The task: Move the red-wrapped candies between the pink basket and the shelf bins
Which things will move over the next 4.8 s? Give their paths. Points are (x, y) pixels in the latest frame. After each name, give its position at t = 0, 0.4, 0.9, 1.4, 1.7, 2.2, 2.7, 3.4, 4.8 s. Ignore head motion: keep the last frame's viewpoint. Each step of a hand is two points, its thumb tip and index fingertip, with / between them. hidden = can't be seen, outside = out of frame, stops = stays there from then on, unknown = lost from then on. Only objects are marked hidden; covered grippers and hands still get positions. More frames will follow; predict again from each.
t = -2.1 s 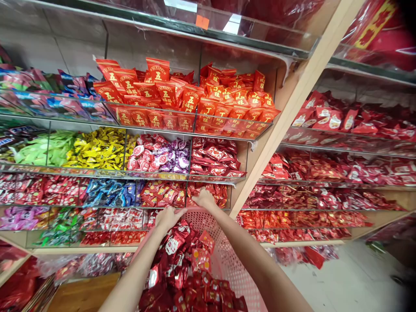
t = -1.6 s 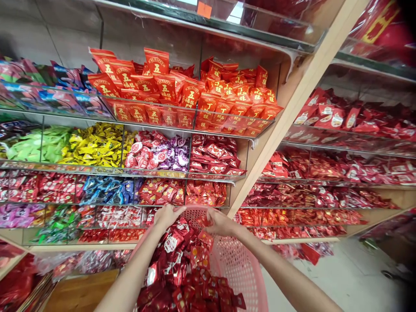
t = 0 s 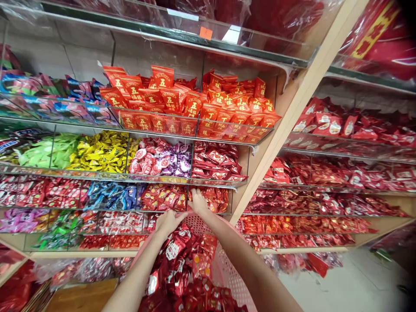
small red candy packet: hidden hidden (209, 230) (207, 232) (208, 225) (207, 195) hidden hidden hidden
right hand: (191, 201)/(192, 192) (195, 194)/(196, 195) (210, 231)/(209, 227) (209, 233)/(204, 230) (210, 222)/(210, 222) (206, 191)/(210, 192) (206, 189)/(211, 186) (203, 246)/(204, 234) (209, 197)/(210, 195)

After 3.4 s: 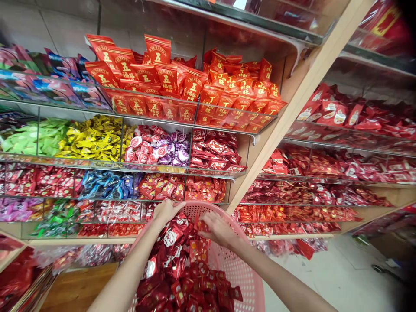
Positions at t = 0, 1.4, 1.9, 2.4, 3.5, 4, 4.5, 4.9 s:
red-wrapped candy packets: hidden hidden hidden (209, 189) (206, 214) (202, 218) (205, 223) (197, 233)
right hand: (200, 234)/(200, 222) (207, 187)/(207, 185) (208, 184)/(209, 186) (212, 187)/(211, 187) (211, 209)/(210, 213) (210, 212)/(211, 219) (213, 218)/(215, 224) (200, 231)/(204, 237)

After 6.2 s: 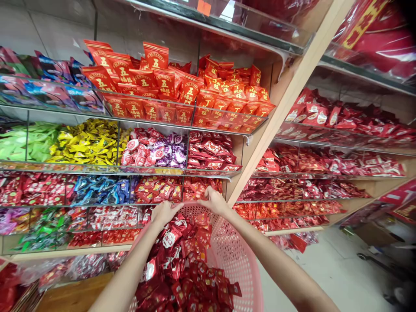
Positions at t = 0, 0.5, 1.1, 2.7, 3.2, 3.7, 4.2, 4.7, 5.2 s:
red-orange candy packet: hidden hidden hidden hidden hidden hidden (193, 191) (200, 211) (200, 228)
right hand: (200, 201)/(206, 196) (196, 224)/(194, 213) (205, 188)/(199, 183) unknown

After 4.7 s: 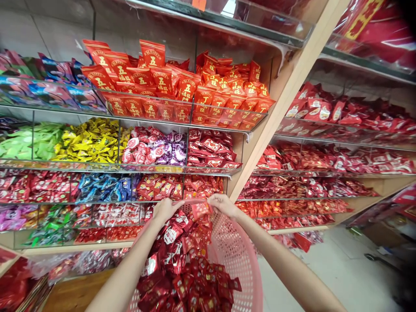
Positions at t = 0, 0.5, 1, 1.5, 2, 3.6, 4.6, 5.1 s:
red-orange candy packet: (200, 209) (201, 225) hidden hidden hidden hidden hidden hidden
right hand: (208, 201)/(209, 204) (203, 222)/(210, 228) (206, 223)/(211, 229) (194, 241)/(196, 231) (201, 196)/(201, 194) (200, 213)/(198, 210) (200, 186)/(195, 185) (199, 197)/(199, 192)

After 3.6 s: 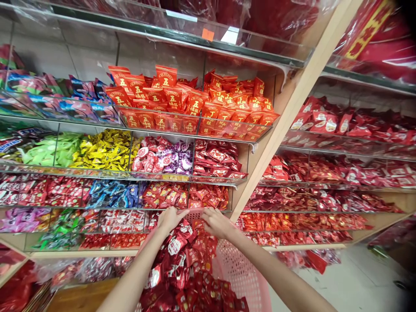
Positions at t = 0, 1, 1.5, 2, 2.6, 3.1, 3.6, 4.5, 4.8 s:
red-orange candy packet: hidden hidden (205, 204) (206, 270) (203, 272) hidden hidden hidden hidden
right hand: (205, 223)/(202, 220) (205, 195)/(200, 194) (204, 206)/(204, 201) (209, 266)/(214, 261) (202, 275)/(209, 267) (205, 264)/(217, 265) (202, 203)/(203, 202) (204, 198)/(205, 203) (214, 203)/(216, 207)

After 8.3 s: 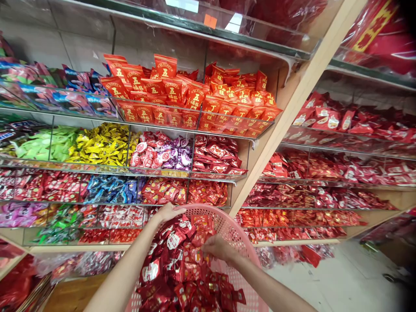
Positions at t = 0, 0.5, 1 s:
right hand: (201, 248)/(206, 257) (195, 198)/(199, 196) (191, 198)/(196, 195)

